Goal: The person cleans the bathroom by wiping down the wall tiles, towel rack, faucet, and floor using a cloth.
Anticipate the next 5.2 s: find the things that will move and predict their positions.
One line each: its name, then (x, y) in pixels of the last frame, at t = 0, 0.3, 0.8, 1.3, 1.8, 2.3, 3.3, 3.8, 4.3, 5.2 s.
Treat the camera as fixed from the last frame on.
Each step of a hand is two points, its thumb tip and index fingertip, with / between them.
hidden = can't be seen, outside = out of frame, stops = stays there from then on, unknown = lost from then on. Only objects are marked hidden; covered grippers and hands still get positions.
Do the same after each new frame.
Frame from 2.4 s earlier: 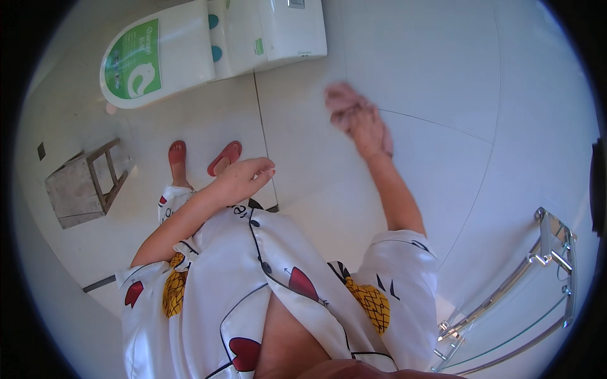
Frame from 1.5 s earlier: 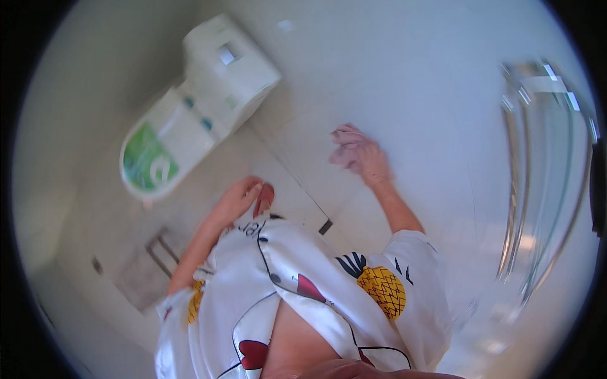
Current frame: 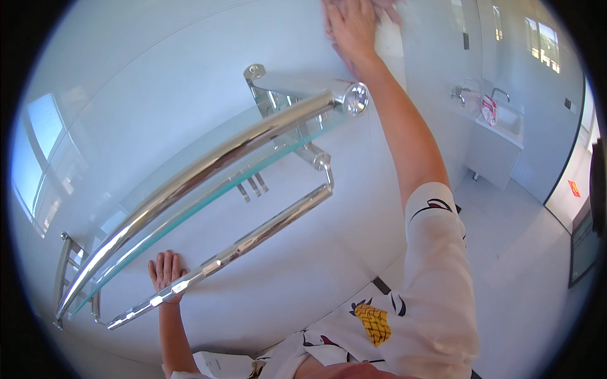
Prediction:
pink cleaning cloth: (377, 11) (384, 116) (375, 221) (399, 130) (420, 155) (373, 197) (260, 241) (376, 189) (272, 293) (332, 323)
left hand: (183, 265)/(173, 249) (178, 262)/(169, 247) (179, 266)/(165, 249) (173, 275)/(159, 259) (176, 269)/(159, 251) (180, 262)/(171, 247) (201, 309)/(191, 292) (172, 290)/(161, 273) (178, 288)/(165, 271) (297, 333)/(293, 323)
right hand: (334, 6)/outside (354, 12)/outside (389, 219)/(388, 213) (391, 119)/(394, 113) (417, 137)/(414, 134) (379, 184)/(381, 179) (259, 239)/(255, 230) (375, 179)/(376, 177) (277, 281)/(290, 281) (338, 307)/(326, 308)

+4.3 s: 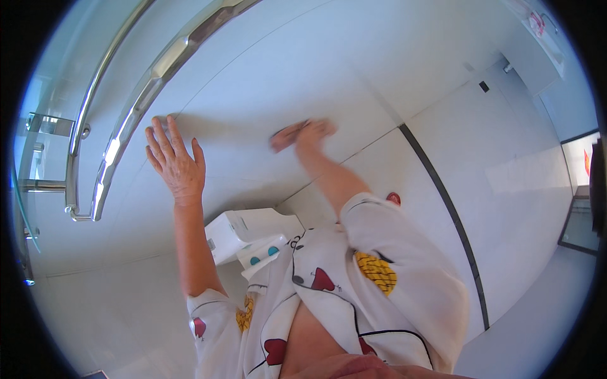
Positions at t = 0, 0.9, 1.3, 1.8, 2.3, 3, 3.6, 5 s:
pink cleaning cloth: (298, 134) (381, 162) (399, 178) (375, 180) (368, 125) (372, 84) (262, 167) (234, 202)
left hand: (194, 131)/(175, 108) (347, 172)/(335, 162) (378, 178)/(376, 174) (378, 180)/(372, 179) (388, 215)/(384, 213) (412, 213)/(408, 209) (363, 163)/(356, 166) (339, 173)/(328, 170)
right hand: (304, 120)/(318, 120) (390, 142)/(375, 144) (404, 155)/(389, 160) (389, 190)/(374, 167) (367, 122)/(351, 119) (379, 69)/(364, 80) (266, 148)/(254, 169) (241, 193)/(233, 204)

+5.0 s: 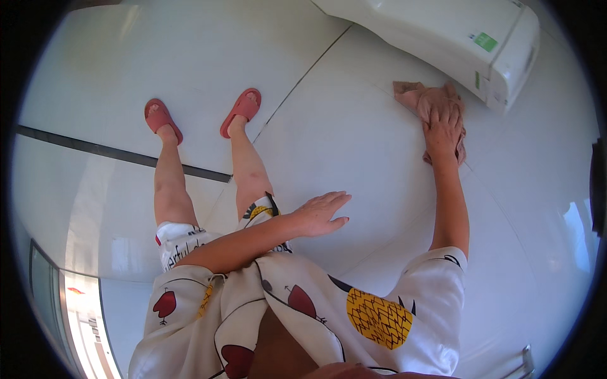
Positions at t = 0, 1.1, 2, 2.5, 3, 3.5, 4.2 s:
pink cleaning cloth: (434, 106) (330, 69) (269, 171) (325, 101) (273, 203) (295, 109) (256, 211)
left hand: (346, 220)/(348, 196) (300, 171)/(304, 157) (224, 172)/(225, 163) (239, 183)/(241, 170) (255, 201)/(258, 181) (251, 203)/(251, 189) (247, 206)/(248, 192)
right hand: (427, 118)/(436, 102) (326, 76)/(328, 67) (273, 167)/(273, 156) (328, 110)/(327, 98) (258, 203)/(258, 192) (295, 122)/(295, 116) (242, 213)/(238, 202)

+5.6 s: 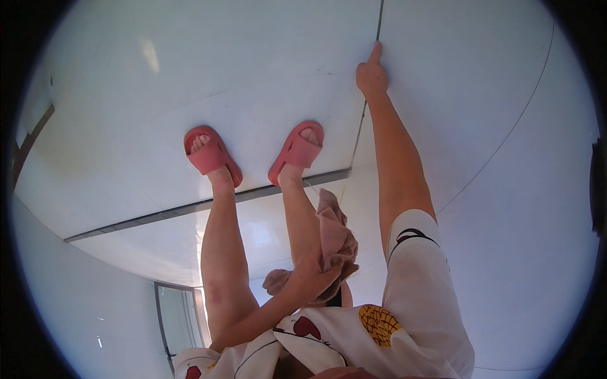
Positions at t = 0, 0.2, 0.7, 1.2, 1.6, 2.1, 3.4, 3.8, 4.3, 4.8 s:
pink cleaning cloth: (330, 242) (332, 243) (330, 240) (327, 240) (329, 239) (324, 237) (311, 230) (314, 230) (287, 222) (271, 212)
left hand: (341, 258)/(336, 245) (344, 259)/(338, 246) (342, 260)/(336, 246) (338, 258)/(330, 240) (340, 257)/(332, 237) (333, 254)/(328, 236) (324, 253)/(316, 236) (324, 252)/(318, 233) (302, 223)/(298, 207) (285, 224)/(272, 187)
right hand: (363, 65)/(382, 43) (365, 64)/(383, 40) (360, 87)/(378, 65) (350, 127)/(369, 111) (349, 135)/(367, 122) (353, 112)/(371, 94) (336, 151)/(349, 148) (335, 156)/(349, 154) (322, 181)/(321, 183) (345, 193)/(348, 176)

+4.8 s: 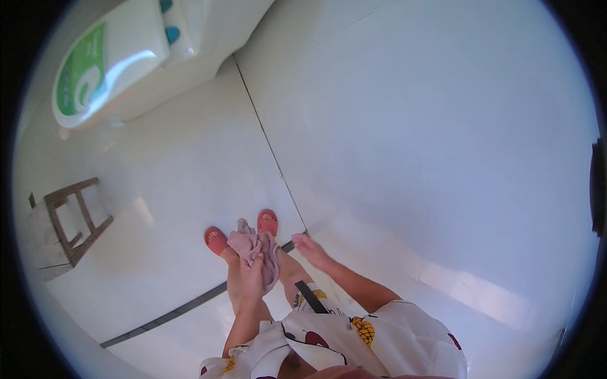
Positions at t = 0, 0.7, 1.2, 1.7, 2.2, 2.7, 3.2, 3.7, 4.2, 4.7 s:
pink cleaning cloth: (254, 250) (324, 235) (421, 262) (467, 349) (505, 368) (502, 374) hidden hidden hidden outside
left hand: (262, 250)/(251, 239) (330, 261)/(320, 237) (529, 182)/(566, 177) (539, 257)/(551, 270) (535, 276)/(545, 283) (537, 271)/(550, 274) (532, 278)/(544, 284) (535, 276)/(547, 281) (528, 297)/(540, 302) (526, 317)/(542, 314)
right hand: (302, 235)/(302, 226) (334, 231)/(317, 215) (441, 281)/(441, 262) (474, 361)/(471, 357) (508, 372)/(500, 376) (513, 369)/(500, 374) unknown

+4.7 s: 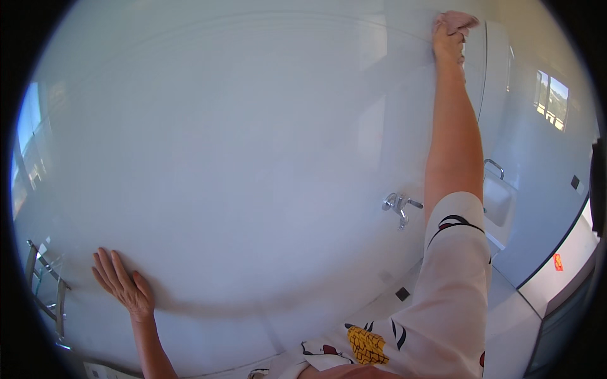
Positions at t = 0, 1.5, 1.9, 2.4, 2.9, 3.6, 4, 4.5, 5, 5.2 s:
pink cleaning cloth: (458, 26) (435, 98) (441, 124) (283, 226) (198, 294) (392, 226) (418, 153) (430, 174) (386, 177) (389, 200)
left hand: (131, 269)/(110, 245) (133, 278)/(109, 257) (140, 275)/(119, 255) (140, 275)/(125, 255) (134, 301)/(122, 281) (212, 237)/(203, 209) (206, 242)/(194, 212) (207, 242)/(193, 212) (213, 237)/(203, 208) (216, 235)/(206, 206)
right hand: (439, 15)/(456, 25) (416, 87)/(432, 99) (425, 109)/(441, 127) (252, 228)/(273, 210) (192, 306)/(187, 298) (380, 225)/(390, 217) (397, 160)/(415, 142) (416, 174)/(429, 163) (409, 178)/(400, 160) (399, 197)/(389, 173)

